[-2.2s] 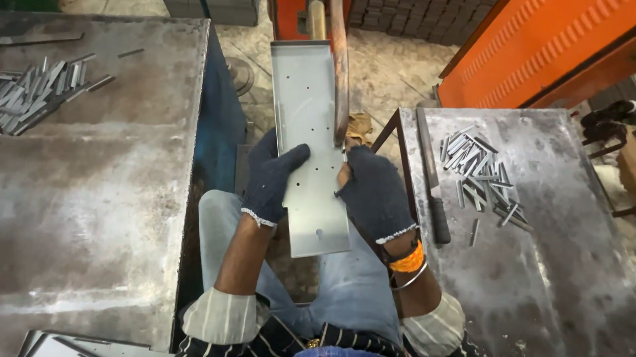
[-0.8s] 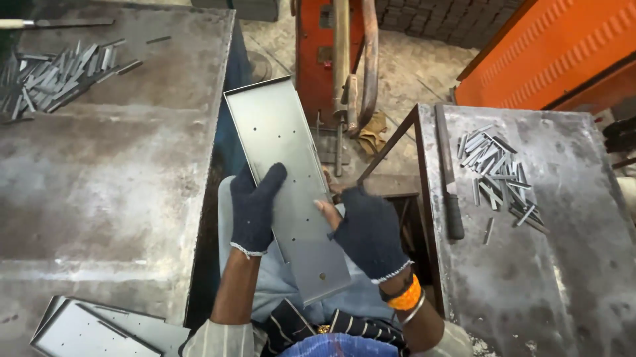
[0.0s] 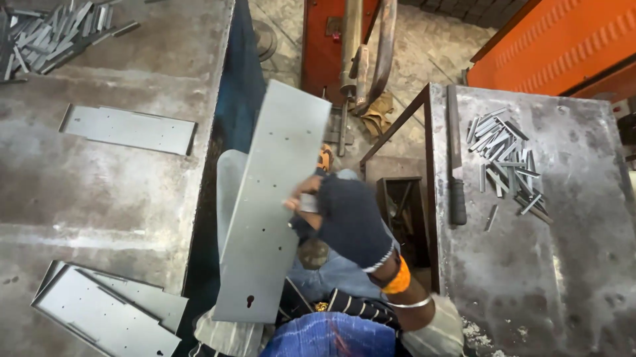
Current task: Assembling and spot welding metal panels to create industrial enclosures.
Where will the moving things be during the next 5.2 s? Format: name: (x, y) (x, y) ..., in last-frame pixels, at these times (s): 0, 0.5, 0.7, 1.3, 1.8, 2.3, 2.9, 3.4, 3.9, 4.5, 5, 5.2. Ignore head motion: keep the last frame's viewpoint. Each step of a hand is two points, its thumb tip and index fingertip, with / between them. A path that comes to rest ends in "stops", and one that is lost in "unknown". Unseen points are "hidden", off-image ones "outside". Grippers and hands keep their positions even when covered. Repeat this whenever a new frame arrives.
grey sheet metal panel: (272, 203) (260, 201) (192, 217) (91, 328) (100, 318) (58, 320) (58, 320) (58, 320) (58, 320) (58, 320) hidden hidden
grey sheet metal panel: (129, 130) (129, 130) (129, 130) (129, 130) (129, 130) (129, 130) (164, 134) (157, 143) (179, 184) (252, 191) (393, 226) (406, 225)
stack of grey metal panels: (109, 309) (109, 309) (109, 309) (109, 309) (47, 317) (57, 299) (57, 299) (57, 299) (57, 299) hidden hidden hidden
small flat metal gauge piece: (308, 202) (261, 265) (224, 267) (150, 269) (149, 291) hidden hidden hidden (211, 173) hidden hidden hidden
small narrow metal strip: (491, 218) (491, 218) (491, 218) (491, 218) (491, 218) (491, 218) (491, 218) (491, 218) (491, 218) (491, 218) (491, 218) (502, 206)
left hand: (245, 151)/(264, 156) (225, 169)/(240, 168) (182, 195)/(198, 191) (58, 350)/(51, 354) (117, 325)/(85, 337) (116, 248)/(87, 248) (208, 141)/(190, 121) (179, 157)/(151, 135) (202, 183)/(153, 153) (243, 161)/(245, 154) (405, 194)/(407, 188) (421, 192)/(421, 189)
right hand: (288, 207)/(305, 197) (252, 270)/(234, 217) (258, 239)/(253, 227) (143, 285)/(162, 283) (142, 295)/(152, 285) (142, 226)/(147, 232) (221, 163)/(218, 173) (217, 164)/(213, 173) (206, 170)/(201, 180) (277, 169)/(293, 182) (479, 201)/(486, 212) (499, 211)/(507, 216)

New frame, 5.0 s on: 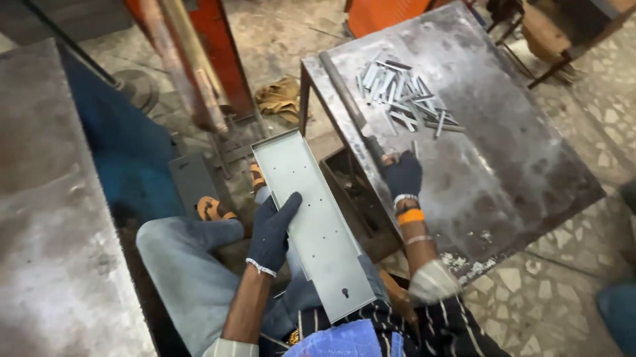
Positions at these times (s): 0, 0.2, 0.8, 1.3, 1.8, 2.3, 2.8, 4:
grey sheet metal panel: (313, 226) (327, 217) (304, 209) (297, 224) (276, 232) (239, 246) (180, 232) (156, 206)
small narrow metal strip: (414, 149) (410, 146) (317, 190) (312, 193) (283, 215) (277, 204) (242, 174) (222, 143)
left hand: (296, 198)/(300, 189) (308, 189)/(313, 182) (288, 194)/(297, 190) (286, 211)/(292, 203) (276, 222)/(280, 212) (247, 235)/(245, 224) (206, 212)/(195, 192) (178, 174)/(174, 154)
right hand: (385, 155)/(396, 161) (410, 152)/(418, 153) (312, 194)/(321, 192) (313, 200)/(312, 192) (289, 230)/(286, 218) (275, 222)/(276, 205) (231, 201)/(225, 173) (208, 166)/(228, 167)

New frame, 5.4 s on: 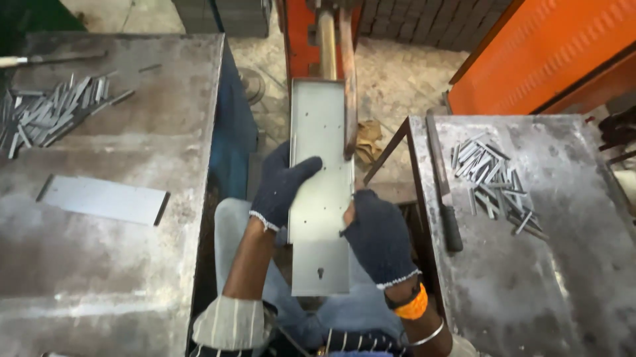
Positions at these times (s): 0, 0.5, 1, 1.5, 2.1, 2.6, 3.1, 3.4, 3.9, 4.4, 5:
grey sheet metal panel: (320, 186) (264, 214) (145, 354) outside stops
grey sheet metal panel: (103, 199) (103, 199) (103, 199) (103, 199) (140, 210) (152, 241) (183, 233) (224, 209) (367, 228) (428, 221) (401, 218)
small flat metal gauge piece: hidden hidden (152, 310) (153, 291) (192, 227) (215, 218) (229, 208) (267, 185) hidden hidden (422, 218)
small narrow metal strip: (472, 201) (472, 201) (472, 201) (472, 201) (472, 201) (472, 201) (472, 201) (475, 199) (478, 195) (482, 191) (426, 202)
left hand: (318, 163)/(317, 149) (248, 200)/(243, 184) outside (116, 320)/(86, 323) (196, 227)/(187, 221) (196, 244)/(153, 222) (201, 222)/(158, 221) (211, 194)/(210, 184) (365, 210)/(364, 193) (432, 193)/(431, 193) (404, 207)/(404, 210)
right hand: (348, 208)/(357, 208) (280, 196)/(292, 204) (159, 311)/(166, 306) (158, 291)/(159, 285) (195, 228)/(196, 227) (219, 219)/(219, 220) (234, 209)/(234, 208) (268, 187)/(268, 187) (403, 203)/(409, 210) (485, 200)/(495, 200) (423, 221)/(431, 218)

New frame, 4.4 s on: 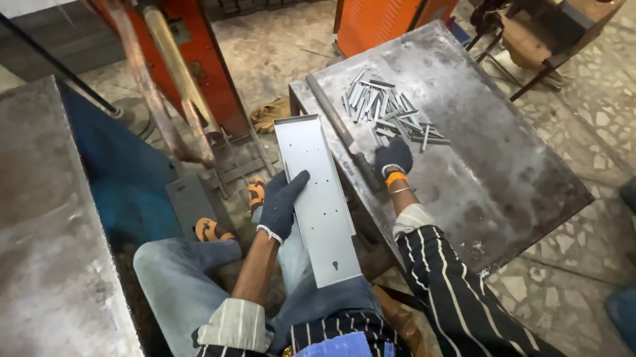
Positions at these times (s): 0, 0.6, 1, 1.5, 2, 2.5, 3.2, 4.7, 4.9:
grey sheet metal panel: (317, 200) (290, 211) (241, 247) (189, 268) (178, 283) (174, 280) (183, 247) (164, 210) (156, 189)
small narrow metal strip: (378, 139) (318, 178) (225, 239) (171, 274) (171, 264) (169, 252) (176, 200) (172, 189) (170, 174)
left hand: (304, 175)/(310, 172) (283, 200)/(290, 201) (233, 242)/(236, 231) (191, 269)/(194, 260) (178, 279)/(180, 267) (190, 280)/(175, 264) (177, 238)/(168, 217) (159, 212)/(152, 192) (149, 190)/(141, 167)
right hand: (381, 147)/(390, 143) (303, 209)/(309, 201) (242, 236)/(246, 229) (196, 271)/(196, 264) (196, 263)/(196, 234) (197, 259)/(185, 230) (196, 214)/(209, 210) (199, 211)/(210, 203) (194, 193)/(205, 189)

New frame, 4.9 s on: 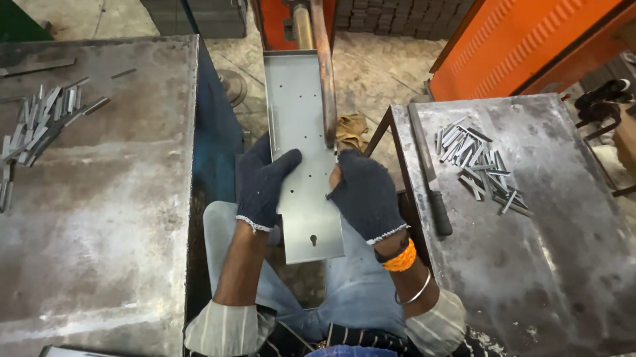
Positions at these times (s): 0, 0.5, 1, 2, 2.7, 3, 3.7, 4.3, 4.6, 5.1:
grey sheet metal panel: (89, 353) (89, 353) (89, 353) (89, 353) (89, 353) (89, 353) outside outside outside (102, 353)
grey sheet metal panel: (303, 157) (310, 162) (305, 193) (260, 222) outside outside outside outside outside outside
small flat metal gauge piece: hidden hidden hidden hidden (214, 305) (191, 330) hidden hidden (140, 337) (146, 271)
left hand: (296, 156)/(292, 135) (300, 169)/(298, 146) (297, 192)/(293, 170) (251, 211)/(247, 203) outside outside outside outside outside (131, 294)/(110, 290)
right hand: (334, 171)/(343, 172) (336, 181)/(344, 178) (336, 212)/(344, 215) (294, 225)/(309, 224) (228, 305)/(228, 301) (207, 326)/(207, 323) (142, 354)/(153, 315) (160, 335)/(153, 314) (146, 344)/(140, 328) (149, 272)/(156, 270)

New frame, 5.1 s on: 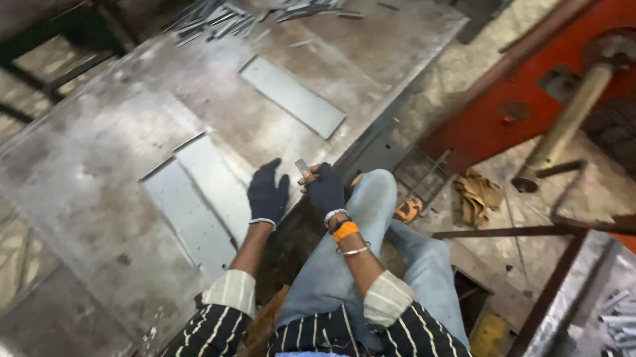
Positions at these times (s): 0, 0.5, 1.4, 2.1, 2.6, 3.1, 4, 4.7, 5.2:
long file with black handle: (596, 293) (596, 293) (599, 339) outside (628, 314) (621, 314) (610, 339) (633, 309) outside
left hand: (284, 175)/(276, 159) (415, 204)/(412, 203) (589, 322)/(580, 317) (625, 200)/outside (628, 195)/(635, 208) (629, 206)/outside (618, 226)/(627, 239) (620, 193)/(626, 204) (500, 240)/(499, 250)
right hand: (306, 171)/(308, 174) (438, 219)/(428, 226) (553, 334)/(551, 329) (586, 305)/(548, 289) (589, 292)/(555, 287) (573, 298)/(542, 296) (551, 328)/(527, 312) (587, 292)/(548, 294) (564, 336)/(551, 347)

